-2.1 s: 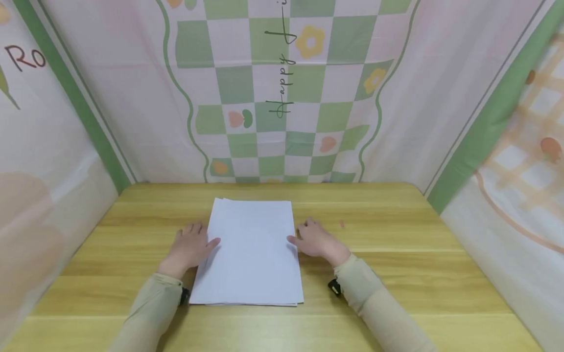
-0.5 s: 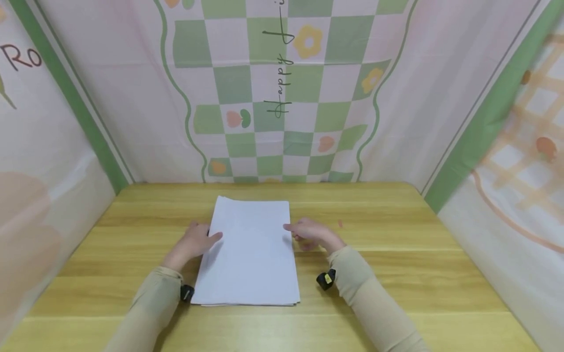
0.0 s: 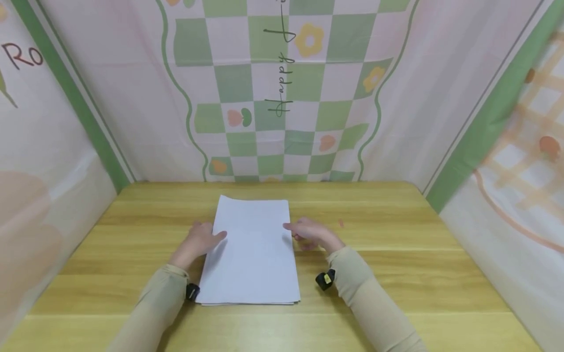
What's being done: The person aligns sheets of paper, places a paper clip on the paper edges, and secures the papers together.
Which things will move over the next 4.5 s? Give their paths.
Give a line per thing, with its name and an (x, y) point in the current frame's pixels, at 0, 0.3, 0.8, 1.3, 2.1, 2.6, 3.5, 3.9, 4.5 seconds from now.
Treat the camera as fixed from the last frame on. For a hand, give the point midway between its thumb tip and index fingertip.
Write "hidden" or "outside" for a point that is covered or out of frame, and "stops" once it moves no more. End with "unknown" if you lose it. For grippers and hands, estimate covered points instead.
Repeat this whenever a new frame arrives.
stack of white paper sheets: (251, 249) (252, 250) (252, 249) (253, 248) (252, 250) (254, 252) (256, 247) (256, 238) (254, 229)
left hand: (230, 230) (233, 233) (234, 229) (232, 225) (231, 225) (231, 227) (231, 222) (229, 214) (229, 208)
right hand: (302, 230) (300, 229) (301, 227) (301, 227) (299, 226) (300, 225) (302, 224) (304, 220) (303, 208)

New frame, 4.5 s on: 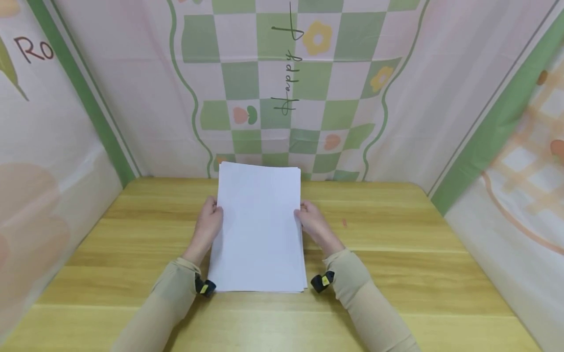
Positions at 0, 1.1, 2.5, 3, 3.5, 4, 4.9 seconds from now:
stack of white paper sheets: (258, 227) (256, 218) (258, 204) stops
left hand: (233, 205) (230, 196) (228, 188) stops
right hand: (307, 207) (305, 198) (310, 191) stops

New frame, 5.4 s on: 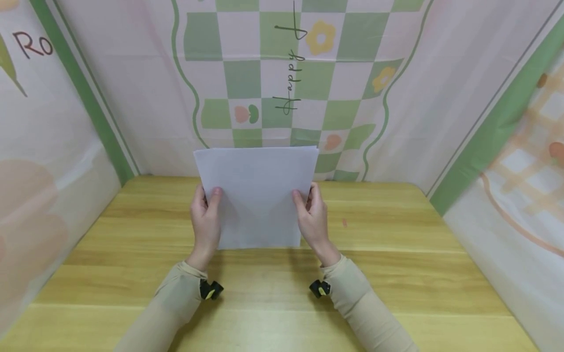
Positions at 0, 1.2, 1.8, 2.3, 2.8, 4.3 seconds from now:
left hand: (229, 183) (232, 191) (234, 191) (232, 192) (235, 198) (239, 212)
right hand: (308, 188) (299, 195) (300, 196) (300, 193) (298, 202) (301, 219)

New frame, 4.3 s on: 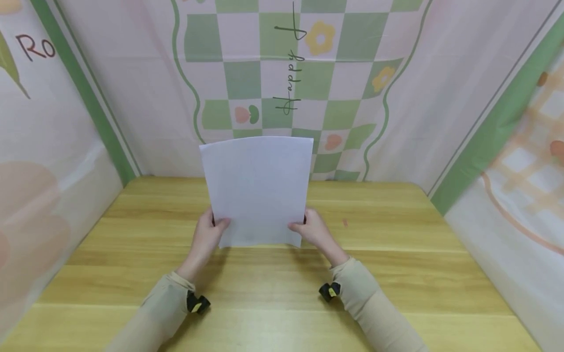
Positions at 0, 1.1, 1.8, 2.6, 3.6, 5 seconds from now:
left hand: (240, 212) (240, 225) (239, 218) (242, 213) (242, 202) (241, 192)
right hand: (301, 219) (303, 225) (302, 217) (301, 211) (298, 200) (300, 193)

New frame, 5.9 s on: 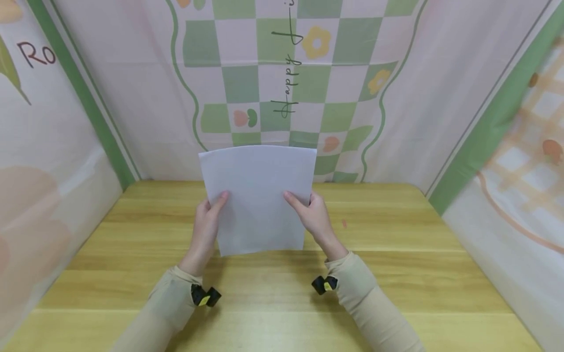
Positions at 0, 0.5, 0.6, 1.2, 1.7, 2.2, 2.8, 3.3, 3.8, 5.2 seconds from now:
left hand: (238, 189) (237, 189) (238, 189) (235, 184) (233, 183) (229, 178) (228, 175) (225, 171) (225, 170) (224, 163)
right hand: (299, 191) (298, 189) (298, 189) (299, 187) (300, 185) (301, 182) (303, 180) (304, 176) (304, 173) (308, 165)

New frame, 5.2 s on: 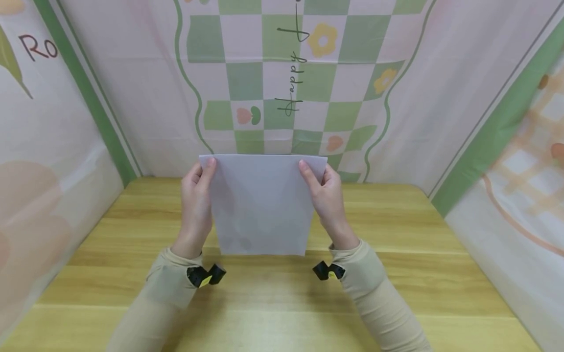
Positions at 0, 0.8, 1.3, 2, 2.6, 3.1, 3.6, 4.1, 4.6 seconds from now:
right hand: (313, 165) (316, 155) (318, 151) (318, 154) stops

